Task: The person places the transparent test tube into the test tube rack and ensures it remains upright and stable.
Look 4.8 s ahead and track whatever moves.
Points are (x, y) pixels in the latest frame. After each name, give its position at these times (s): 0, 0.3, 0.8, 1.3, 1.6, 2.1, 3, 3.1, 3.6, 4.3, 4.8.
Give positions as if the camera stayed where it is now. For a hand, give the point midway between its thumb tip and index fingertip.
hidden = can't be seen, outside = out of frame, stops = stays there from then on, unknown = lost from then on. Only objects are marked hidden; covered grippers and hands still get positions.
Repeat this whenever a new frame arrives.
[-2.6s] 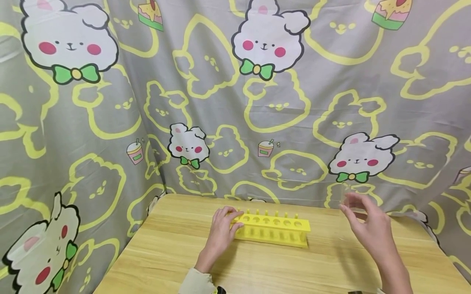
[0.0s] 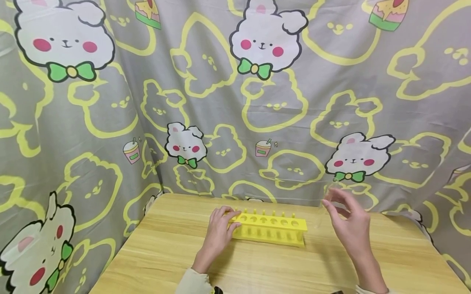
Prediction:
transparent test tube: (322, 207) (320, 206) (318, 204) (315, 202) (314, 200) (311, 200) (307, 199) (306, 199) (304, 198) (301, 199) (298, 199)
right hand: (329, 198) (325, 198) (324, 196) (321, 196) (319, 196) (315, 195) (310, 195) (310, 195) (307, 195) (304, 193) (301, 194)

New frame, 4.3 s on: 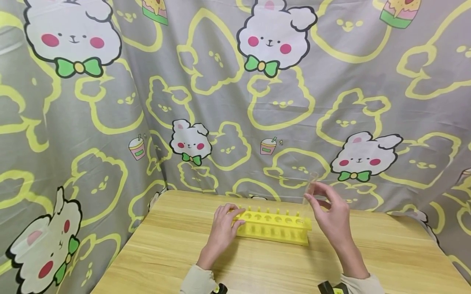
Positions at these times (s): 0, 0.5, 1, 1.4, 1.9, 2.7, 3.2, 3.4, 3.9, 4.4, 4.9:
transparent test tube: (307, 198) (304, 198) (301, 198) (299, 198) (297, 198) (294, 198) (292, 198) (291, 198) (290, 197) (287, 197) (285, 197)
right hand: (310, 192) (307, 192) (304, 193) (302, 193) (299, 192) (296, 192) (294, 191) (293, 191) (291, 191) (289, 192) (286, 191)

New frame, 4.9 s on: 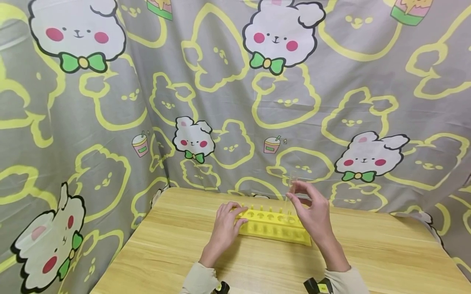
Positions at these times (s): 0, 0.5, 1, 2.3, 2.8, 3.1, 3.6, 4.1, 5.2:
transparent test tube: (289, 196) (286, 196) (284, 195) (280, 194) (279, 194) (278, 194) (277, 195) stops
right hand: (291, 191) (289, 191) (286, 190) (282, 189) (281, 190) (280, 190) (279, 190) (277, 189) (275, 191)

